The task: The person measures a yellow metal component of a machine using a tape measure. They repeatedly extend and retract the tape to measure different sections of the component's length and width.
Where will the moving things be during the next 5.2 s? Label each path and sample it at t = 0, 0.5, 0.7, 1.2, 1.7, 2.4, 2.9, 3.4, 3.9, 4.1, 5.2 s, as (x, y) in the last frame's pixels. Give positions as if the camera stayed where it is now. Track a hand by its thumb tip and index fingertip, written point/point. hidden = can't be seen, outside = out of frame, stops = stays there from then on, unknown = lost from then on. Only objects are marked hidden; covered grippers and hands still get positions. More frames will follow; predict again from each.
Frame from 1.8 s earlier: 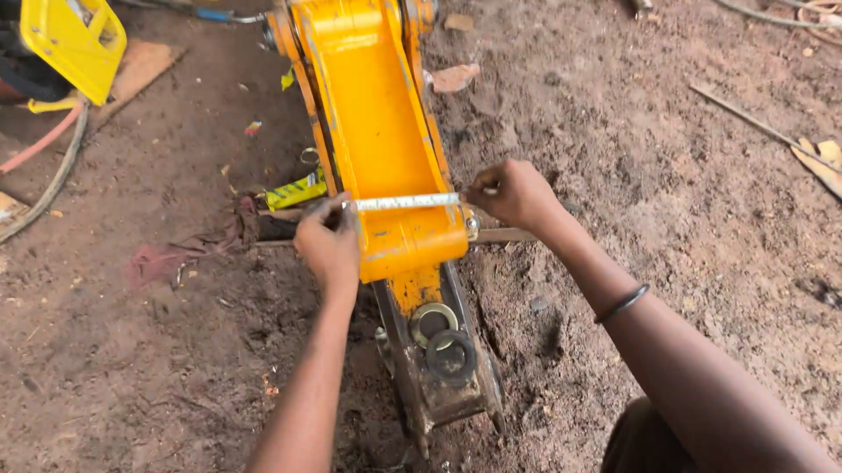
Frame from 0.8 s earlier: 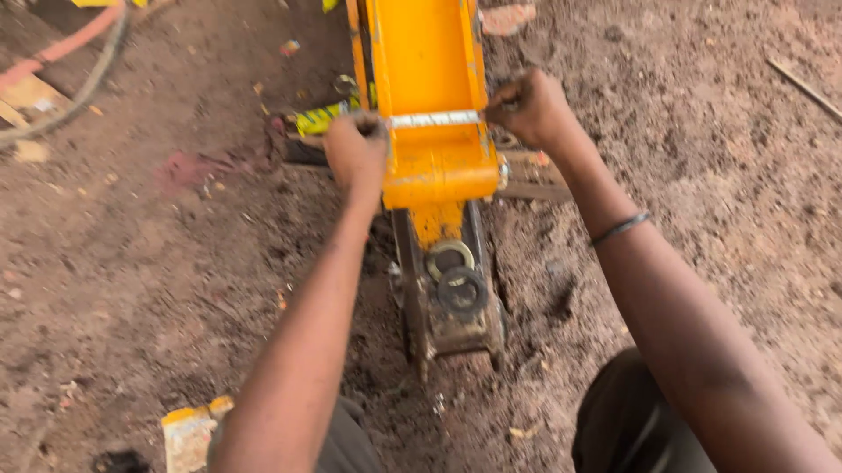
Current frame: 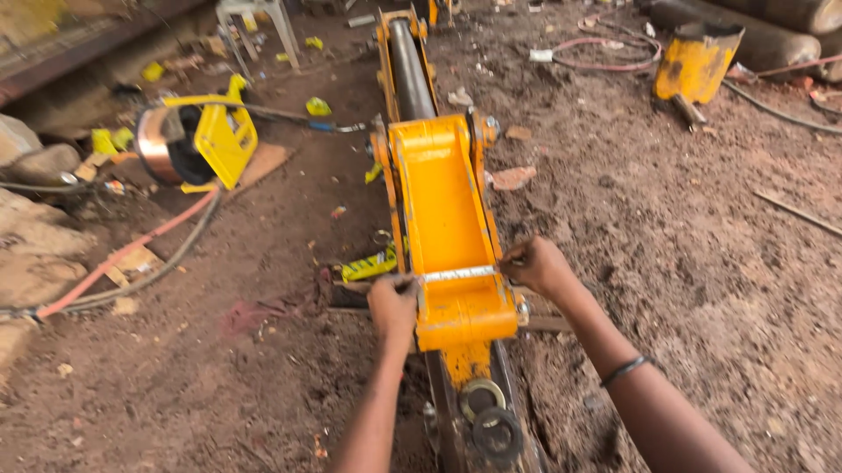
white measuring tape strip: (458, 273) (461, 266) (457, 268) (458, 271) (454, 275) (454, 276) (487, 262) (457, 267) (457, 275) (455, 272) (463, 275)
left hand: (421, 279)/(411, 274) (419, 273)/(410, 270) (419, 272)/(409, 272) (418, 279)/(410, 277) (414, 281)/(407, 278) (414, 282)/(409, 280) (412, 286)/(410, 280) (415, 287)/(410, 281) (414, 289)/(411, 276) (415, 287)/(412, 278) (419, 293)/(420, 296)

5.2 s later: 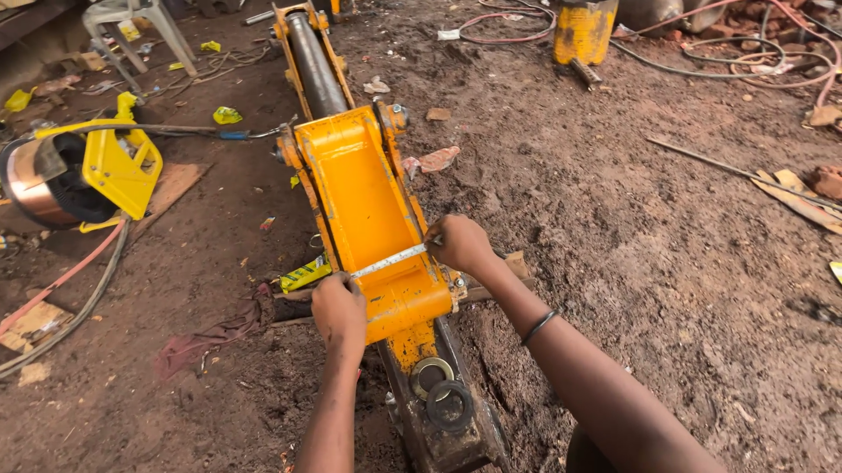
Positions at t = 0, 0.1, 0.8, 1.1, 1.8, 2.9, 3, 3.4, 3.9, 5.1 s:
white measuring tape strip: (391, 260) (391, 261) (387, 268) (391, 266) (395, 282) stops
left hand: (350, 286)/(352, 288) (351, 285)/(352, 286) (349, 284)/(344, 282) (350, 284)/(344, 282) (354, 297)/(350, 293) (349, 303)/(347, 304) (352, 303)/(349, 304) (342, 297)/(334, 302) (348, 298)/(344, 298) (354, 299)/(348, 298)
right hand: (432, 246)/(427, 243) (434, 248)/(429, 246) (436, 251)/(430, 248) (435, 252)/(429, 249) (448, 263)/(457, 269) (446, 264)/(446, 270) (449, 263)/(450, 271) (450, 266)/(446, 272) (444, 269)/(450, 272) (441, 272)/(446, 274)

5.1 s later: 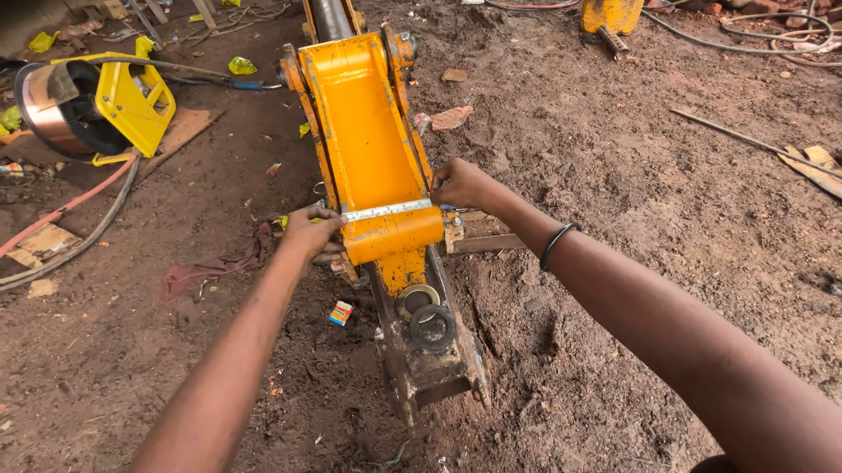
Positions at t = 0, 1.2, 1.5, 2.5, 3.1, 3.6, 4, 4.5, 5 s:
white measuring tape strip: (387, 210) (379, 221) (377, 215) (377, 240) (383, 229) (384, 209) (381, 210) stops
blue pen: (447, 206) hidden hidden hidden (451, 190) (455, 185) (456, 200) (447, 204) (453, 199)
left hand: (344, 220)/(338, 220) (337, 229)/(327, 227) (333, 233)/(325, 228) (327, 263)/(314, 264) (336, 263)/(319, 264) (341, 229)/(329, 231) (334, 218)/(327, 221) (332, 217)/(333, 215) (335, 223)/(330, 230)
right hand: (435, 201)/(441, 202) (424, 213)/(429, 208) (422, 206)/(426, 201) (434, 198)/(433, 198) (429, 185)/(433, 186) (431, 193)/(427, 200) (434, 206)/(436, 206) (427, 205)/(436, 205) (429, 204)/(428, 206)

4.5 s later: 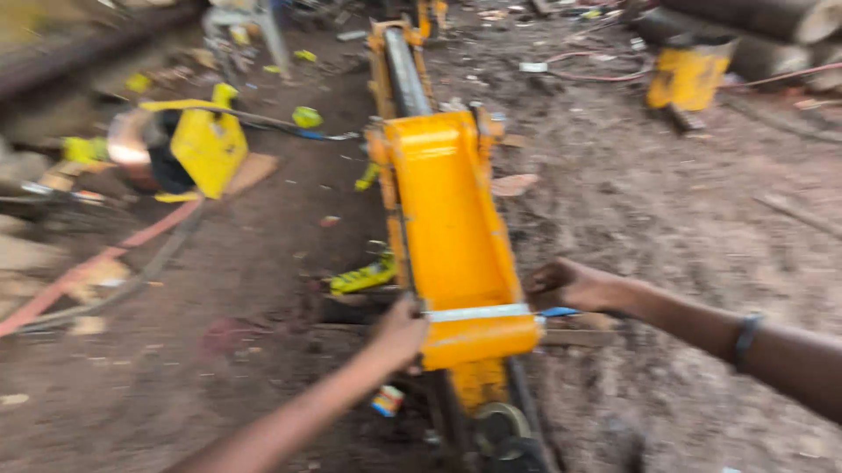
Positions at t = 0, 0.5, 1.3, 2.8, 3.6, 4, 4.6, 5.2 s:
left hand: (438, 315)/(435, 310) (439, 320)/(430, 326) (432, 318)/(418, 322) (430, 318)/(419, 319) (431, 318)/(422, 317) (422, 314)/(421, 317) stops

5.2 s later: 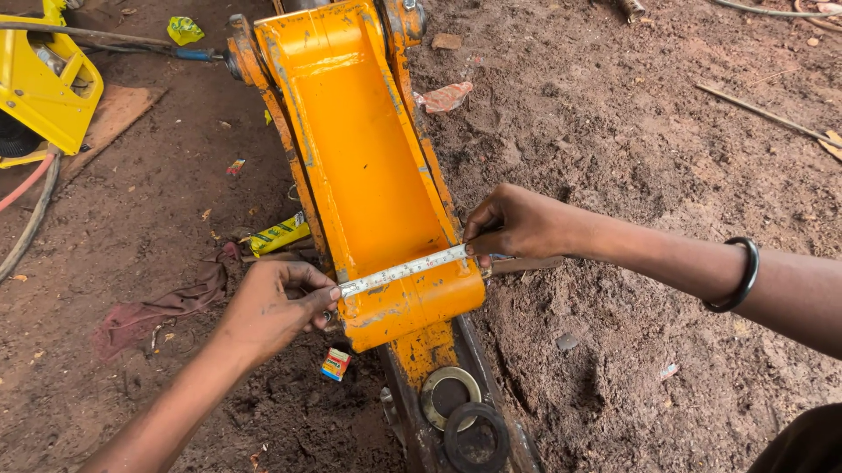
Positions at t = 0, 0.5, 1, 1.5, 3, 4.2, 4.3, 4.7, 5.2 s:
white measuring tape strip: (403, 269) (403, 268) (405, 269) (404, 269) (405, 270) (328, 29) stops
left hand: (338, 293)/(337, 298) (336, 294)/(336, 298) (334, 297)/(337, 297) (333, 298)/(337, 297) (337, 298)/(338, 299) (287, 70)/(259, 32) (289, 70)/(258, 27) (277, 57)/(267, 30) (269, 37)/(272, 27)
right hand: (475, 250)/(480, 261) (475, 249)/(479, 260) (478, 251)/(482, 260) (479, 251)/(482, 259) (477, 254)/(478, 260) (385, 27)/(391, 33) stops

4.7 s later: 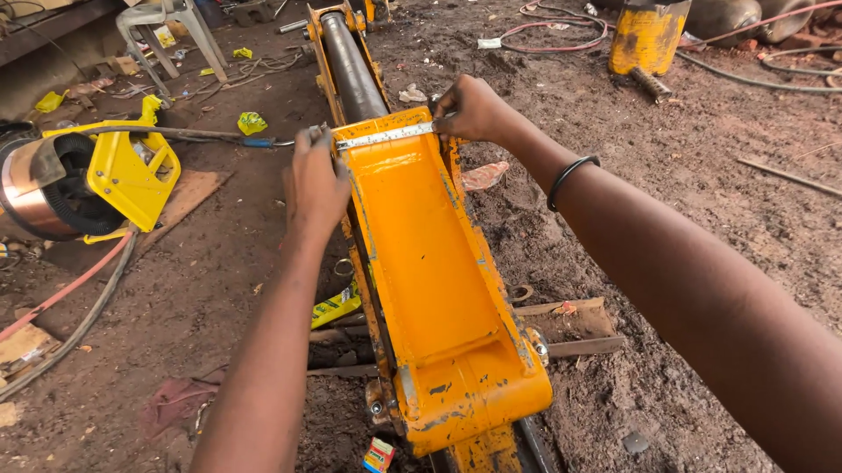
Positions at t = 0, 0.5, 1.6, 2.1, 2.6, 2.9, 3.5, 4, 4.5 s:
white measuring tape strip: (385, 135) (388, 138) (386, 137) (412, 221) (417, 246) (416, 247) (416, 247) (416, 248) (419, 253)
blue pen: hidden hidden hidden (492, 211) (504, 237) hidden hidden hidden hidden
left hand: (340, 164)/(333, 141) (334, 147)/(336, 139) (334, 151)/(337, 144) (352, 233)/(350, 232) (358, 257)/(357, 256) (358, 257)/(358, 255) (357, 259)/(356, 257) (359, 260)/(357, 259) (362, 265)/(362, 261)
right hand: (440, 123)/(445, 133) (438, 128)/(443, 133) (439, 125)/(442, 131) (471, 208)/(477, 214) (477, 234)/(483, 241) (478, 235)/(483, 241) (478, 237)/(482, 242) (477, 236)/(483, 241) (481, 241)/(487, 248)

